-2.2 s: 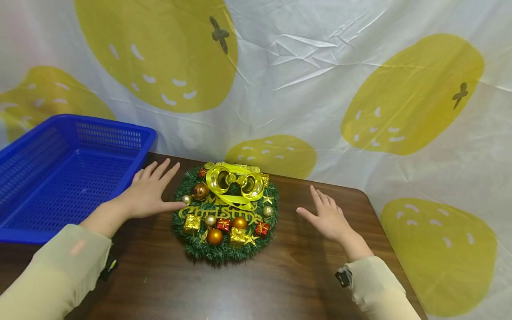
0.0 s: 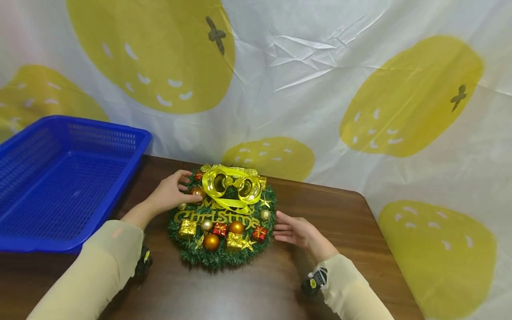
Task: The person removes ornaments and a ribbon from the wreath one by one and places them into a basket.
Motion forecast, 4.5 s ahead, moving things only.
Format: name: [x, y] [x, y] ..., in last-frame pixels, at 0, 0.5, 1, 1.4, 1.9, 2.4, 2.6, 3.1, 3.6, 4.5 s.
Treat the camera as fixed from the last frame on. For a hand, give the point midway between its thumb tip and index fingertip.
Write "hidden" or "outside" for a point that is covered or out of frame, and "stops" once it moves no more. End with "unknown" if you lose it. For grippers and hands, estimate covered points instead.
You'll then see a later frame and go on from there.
shiny bronze ball ornament: [198, 193] [198, 194] [197, 193] [196, 190] [193, 186] [190, 181] [189, 179] [184, 172] [180, 165] [158, 149]
left hand: [204, 184] [206, 189] [206, 193] [204, 189] [201, 185] [200, 180] [198, 177] [195, 170] [191, 163] [172, 146]
right hand: [279, 214] [275, 218] [271, 221] stops

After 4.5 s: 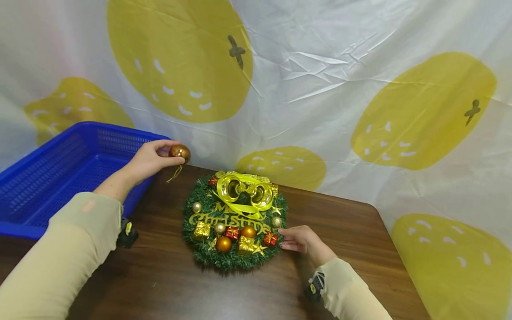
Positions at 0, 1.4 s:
shiny bronze ball ornament: [179, 154] [133, 151]
left hand: [191, 152] [146, 150]

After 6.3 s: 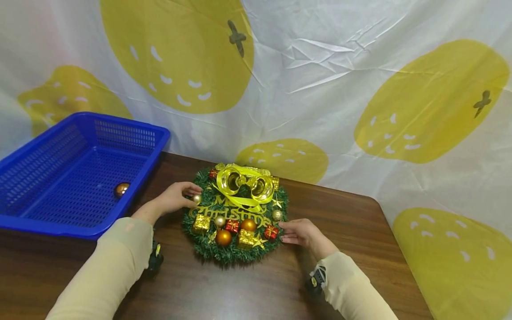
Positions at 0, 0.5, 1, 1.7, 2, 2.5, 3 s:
small pale gold ball ornament: [196, 199] [196, 190] [200, 183] [198, 172] [195, 167] [185, 161] [166, 148]
left hand: [207, 195] [206, 188] [209, 181] [208, 171] [205, 166] [196, 159] [180, 147]

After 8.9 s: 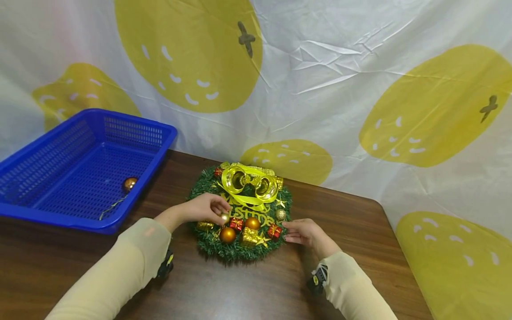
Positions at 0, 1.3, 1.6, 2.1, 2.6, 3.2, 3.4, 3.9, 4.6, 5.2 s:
small pale gold ball ornament: [225, 218] [222, 202] [219, 198] [218, 189] [211, 182] [200, 172] [193, 167] [174, 157] [147, 150] [133, 149]
left hand: [233, 213] [231, 200] [227, 196] [227, 189] [221, 181] [211, 173] [204, 168] [187, 158] [164, 151] [151, 149]

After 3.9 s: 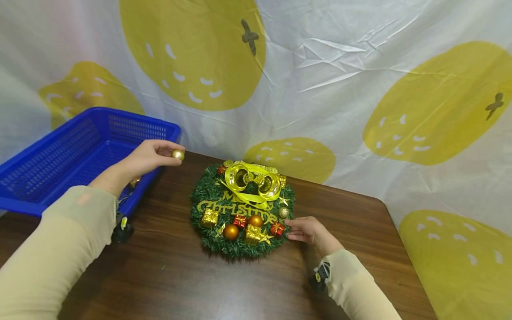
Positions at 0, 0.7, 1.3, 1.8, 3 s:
small pale gold ball ornament: [178, 155] [151, 148] [137, 147] hidden hidden
left hand: [191, 156] [168, 149] [155, 147] unknown

